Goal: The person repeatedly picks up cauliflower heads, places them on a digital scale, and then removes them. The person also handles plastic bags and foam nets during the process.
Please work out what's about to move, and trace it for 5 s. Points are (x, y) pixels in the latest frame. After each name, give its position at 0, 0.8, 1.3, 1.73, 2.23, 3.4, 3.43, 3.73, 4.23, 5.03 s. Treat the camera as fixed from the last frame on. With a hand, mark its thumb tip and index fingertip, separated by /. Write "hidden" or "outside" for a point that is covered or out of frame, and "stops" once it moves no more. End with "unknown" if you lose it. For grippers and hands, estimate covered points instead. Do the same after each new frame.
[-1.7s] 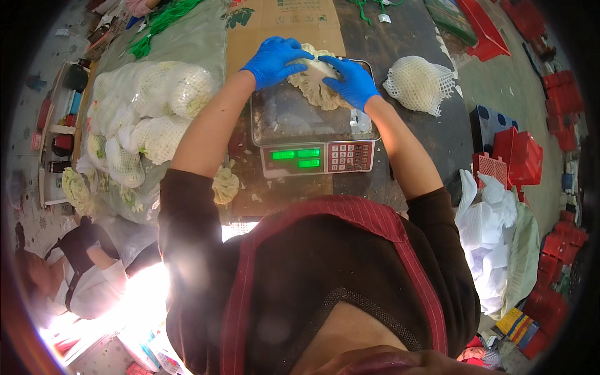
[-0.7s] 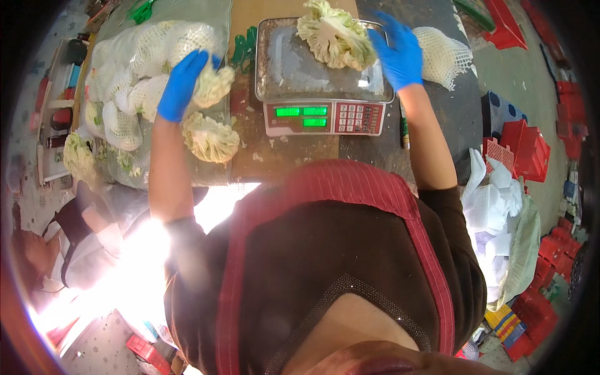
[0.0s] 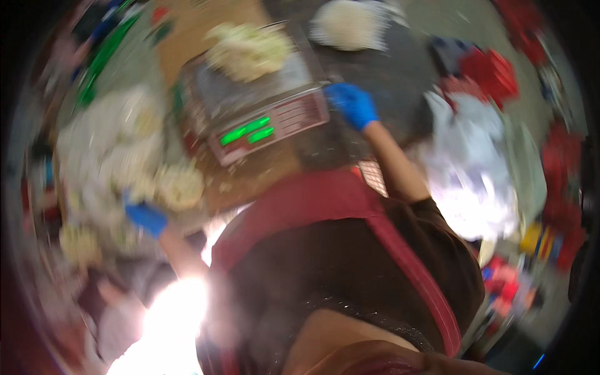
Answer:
cauliflower head: (248, 52) (248, 52) (248, 52) (248, 52) (248, 52) (235, 74) (235, 75) (242, 69) outside outside
small cauliflower piece: (141, 187) (159, 204) stops
white foam net: hidden (444, 104) (315, 107) (293, 138) (293, 77) (233, 69) (234, 70) (240, 65) outside outside
left hand: (131, 199)/(134, 188) (156, 223)/(143, 222) (249, 47)/(241, 24) (238, 71)/(248, 60) (280, 92)/(269, 65) (197, 67)/(201, 65) (197, 70)/(201, 67) (199, 71)/(206, 55) (116, 132)/(114, 124) (167, 198)/(156, 195)
right hand: (332, 95)/(329, 90) (453, 85)/(453, 80) (267, 42)/(249, 31) (284, 106)/(280, 94) (350, 77)/(313, 70) (259, 39)/(261, 40) (255, 43)/(259, 42) (280, 38)/(279, 34) outside (347, 12)/(345, 5)

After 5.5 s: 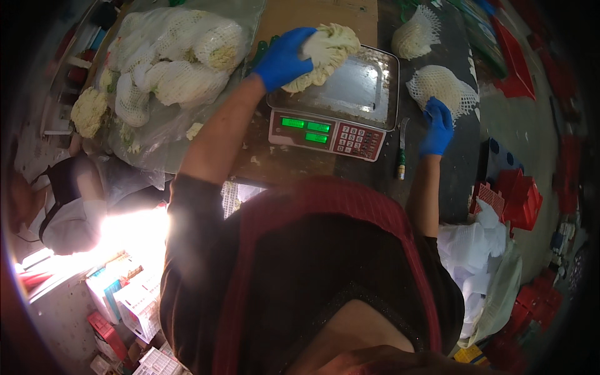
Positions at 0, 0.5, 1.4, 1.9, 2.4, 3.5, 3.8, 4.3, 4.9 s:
small cauliflower piece: (195, 131) (195, 131) (337, 142) (337, 70) hidden (352, 45) (371, 44) (346, 51) (356, 52)
flat cauliflower head: (323, 54) (325, 60) (325, 60) (327, 54) (327, 48) (329, 63) (338, 59) (344, 71) (331, 63)
left hand: (311, 60)/(314, 31) (193, 121)/(179, 109) (320, 142)/(329, 107) (320, 37)/(324, 36) (310, 32)/(318, 39) (327, 65)/(332, 30) (327, 75)/(327, 38) (331, 79)/(336, 45) (231, 60)/(234, 48)
right hand: (435, 108)/(434, 101) (438, 144)/(438, 137) (333, 126)/(327, 106) (324, 78)/(346, 59) (313, 82)/(311, 67) (341, 41)/(346, 30) (360, 38)/(359, 28) (337, 48)/(331, 44) (424, 115)/(421, 112)

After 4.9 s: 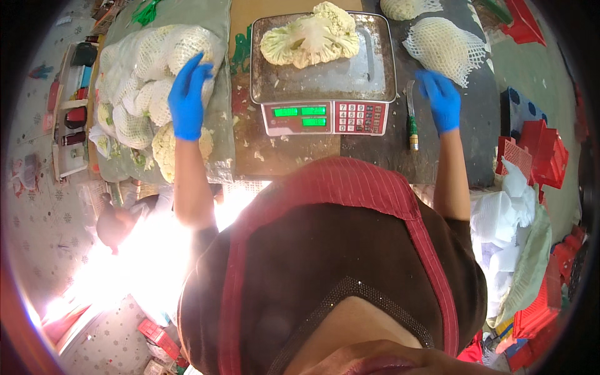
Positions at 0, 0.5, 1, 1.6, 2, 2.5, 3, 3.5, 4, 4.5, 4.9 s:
white foam net: hidden hidden (505, 215) (528, 253) (408, 191) (339, 147) (406, 170) (316, 59) (315, 36) (309, 36) (309, 43)
left hand: (200, 72)/(201, 57) (198, 120)/(196, 105) (270, 89)/(277, 74) (376, 120)/(387, 116) (422, 116)/(430, 86) (313, 54)/(316, 31) (350, 147)/(374, 134) (319, 91)/(318, 64) (273, 35)/(288, 34) (277, 31)/(273, 30) (268, 25)/(275, 22)
right hand: (428, 77)/(424, 74) (524, 189)/(529, 184) (489, 204)/(498, 201) (529, 248)/(529, 235) (427, 200)/(417, 171) (321, 99)/(327, 58) (400, 126)/(376, 114) (358, 100)/(357, 77) (339, 10)/(330, 14) (349, 11)/(347, 12) (344, 23)/(338, 21)

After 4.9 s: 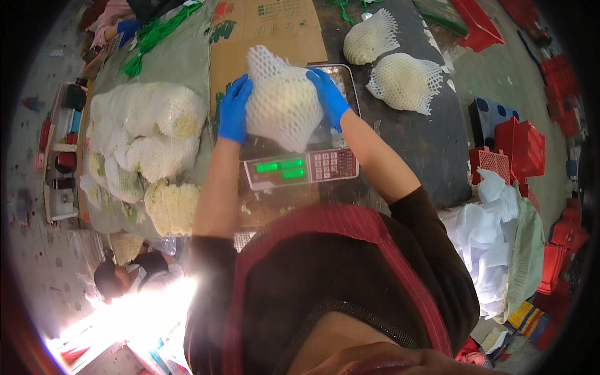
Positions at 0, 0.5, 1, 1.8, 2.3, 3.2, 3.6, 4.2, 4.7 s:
flat cauliflower head: (284, 105) (291, 105) (324, 42) (320, 32) stops
white foam net: (282, 99) (289, 103) (320, 42) (320, 32) stops
large cauliflower head: (172, 207) (172, 207) (172, 207) (172, 207) (167, 199) (170, 157) (263, 95) (273, 107) (273, 107)
green-handled knife: hidden hidden hidden hidden hidden hidden (378, 147) (396, 154) (341, 166)
left hand: (244, 85)/(250, 81) (255, 102)/(257, 97) (262, 109)/(267, 95) (180, 232)/(179, 223) (175, 204)/(173, 197) (165, 154)/(178, 141) (244, 89)/(246, 73) (185, 84)/(165, 67) (125, 163)/(121, 149)
right hand: (311, 77)/(306, 74) (313, 103)/(323, 79) (346, 51)/(328, 43) (346, 45)/(346, 37) (362, 86)/(355, 83) (367, 145)/(373, 141) (377, 149)/(383, 137) (403, 138)/(398, 128) (341, 167)/(326, 156)

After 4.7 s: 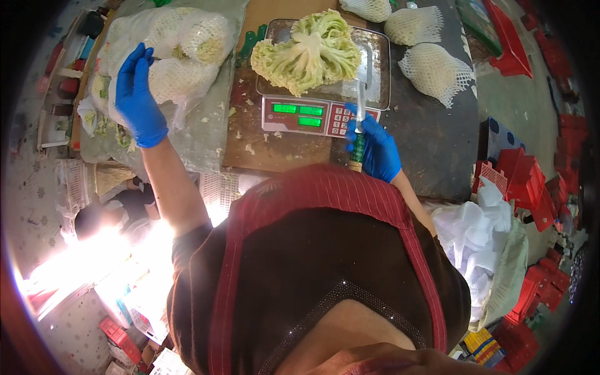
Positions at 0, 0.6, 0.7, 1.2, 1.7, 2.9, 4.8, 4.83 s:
green-handled knife: (359, 127) (340, 61) (335, 53) (342, 62) (326, 60) (361, 43) hidden hidden
left hand: (142, 61)/(142, 47) (286, 57)/(280, 44) (277, 49)/(270, 38) (281, 58)/(270, 41) (315, 65)/(293, 33) (246, 21)/(228, 6) (334, 57)/(312, 35) (332, 57)/(309, 34)
right hand: (366, 121)/(351, 110) (349, 85)/(343, 87) (343, 76)/(342, 76) (340, 79)/(343, 77) (328, 77)/(333, 79) (355, 61)/(356, 60) (340, 68)/(339, 68) (341, 70)/(342, 69)

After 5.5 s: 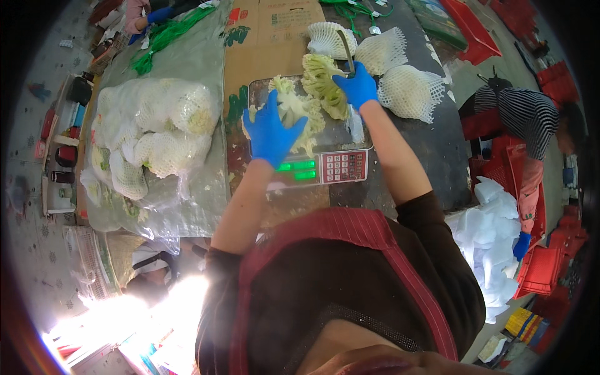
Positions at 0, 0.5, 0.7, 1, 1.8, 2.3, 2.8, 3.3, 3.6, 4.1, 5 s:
green-handled knife: (349, 56) (398, 82) (338, 99) (322, 120) hidden hidden (380, 168) hidden hidden hidden hidden
cauliflower wedge: (324, 84) (361, 73) (280, 109) (205, 193) (191, 197) (192, 203) stops
tiny cauliflower floret: hidden hidden hidden hidden hidden (326, 137) (357, 108) (315, 92) (298, 92) (286, 88) hidden
left hand: (304, 121)/(274, 91) (239, 116)/(222, 96) (211, 142)/(235, 110) (183, 205)/(195, 183) (187, 208)/(191, 204) (182, 220)/(170, 219) (173, 213)/(164, 208) (307, 126)/(271, 94) (304, 129)/(275, 96) (302, 131)/(275, 97) (311, 125)/(280, 91)
right hand: (330, 79)/(343, 68) (376, 83)/(378, 77) (313, 114)/(315, 93) (313, 112)/(303, 107) (334, 152)/(330, 138) (335, 139)/(333, 130) (358, 105)/(357, 100) (311, 100)/(311, 91) (296, 98)/(292, 93) (286, 90)/(280, 85) (300, 85)/(299, 78)

